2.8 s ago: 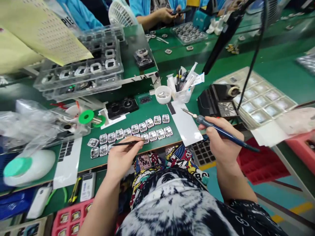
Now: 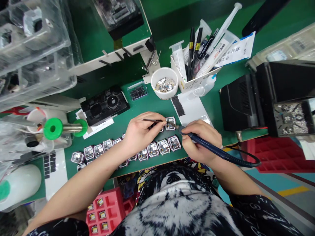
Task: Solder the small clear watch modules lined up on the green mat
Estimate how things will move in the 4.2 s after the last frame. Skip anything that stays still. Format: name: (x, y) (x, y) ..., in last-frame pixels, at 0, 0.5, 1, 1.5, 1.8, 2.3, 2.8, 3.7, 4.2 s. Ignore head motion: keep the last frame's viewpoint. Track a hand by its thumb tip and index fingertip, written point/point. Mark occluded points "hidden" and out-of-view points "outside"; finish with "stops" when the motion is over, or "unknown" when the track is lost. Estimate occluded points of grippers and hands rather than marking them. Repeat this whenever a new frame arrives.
blue-handled soldering iron: (206, 144) (208, 145) (208, 143) (207, 143) (206, 143) (205, 143) (217, 138) (191, 145) (190, 145)
black tweezers: (154, 121) (148, 117) (153, 122) (154, 125) (154, 125) (150, 121) (133, 122) (137, 126) (138, 127)
left hand: (165, 122)/(168, 123) (162, 122)/(164, 121) (166, 124)/(168, 123) (166, 126)/(169, 124) (165, 125)/(169, 123) (164, 124)/(167, 123) (150, 125)/(152, 125) stops
right hand: (185, 136)/(183, 133) (186, 136)/(185, 134) (187, 136)/(186, 133) (186, 136)/(184, 134) (186, 135)/(183, 133) (186, 135)/(183, 133) (193, 132)/(193, 127) (171, 137)/(169, 135) (171, 137)/(169, 135)

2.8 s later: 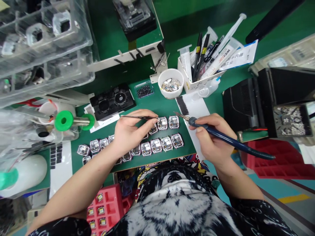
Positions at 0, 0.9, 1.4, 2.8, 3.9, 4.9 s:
blue-handled soldering iron: (219, 135) (194, 141) stops
black tweezers: (140, 117) (143, 122) (144, 123) (140, 122) (144, 124) (135, 121)
left hand: (156, 121)/(158, 121) (155, 123)/(157, 123) (156, 123)/(158, 123) (153, 123)/(156, 121) (155, 124)/(158, 123) (150, 123)/(152, 122)
right hand: (196, 129)/(197, 124) (175, 133)/(174, 131) stops

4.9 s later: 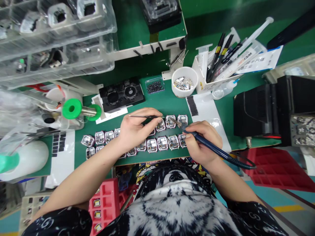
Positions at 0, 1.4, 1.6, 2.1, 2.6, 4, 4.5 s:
blue-handled soldering iron: (208, 143) (190, 146) (190, 146) (188, 145) (188, 145) (189, 145) (190, 145)
black tweezers: (146, 117) (140, 128) (140, 128) (140, 127) (138, 123) (139, 127) (131, 125)
left hand: (161, 120)/(163, 119) (152, 128)/(155, 125) (152, 127)/(154, 126) (152, 127)/(155, 125) (150, 125)/(153, 123) (152, 127)/(155, 126) (146, 126)/(148, 124)
right hand: (187, 134)/(187, 130) (172, 137)/(169, 135) (171, 137)/(169, 135) (170, 136)/(167, 134) (170, 137)/(167, 134) stops

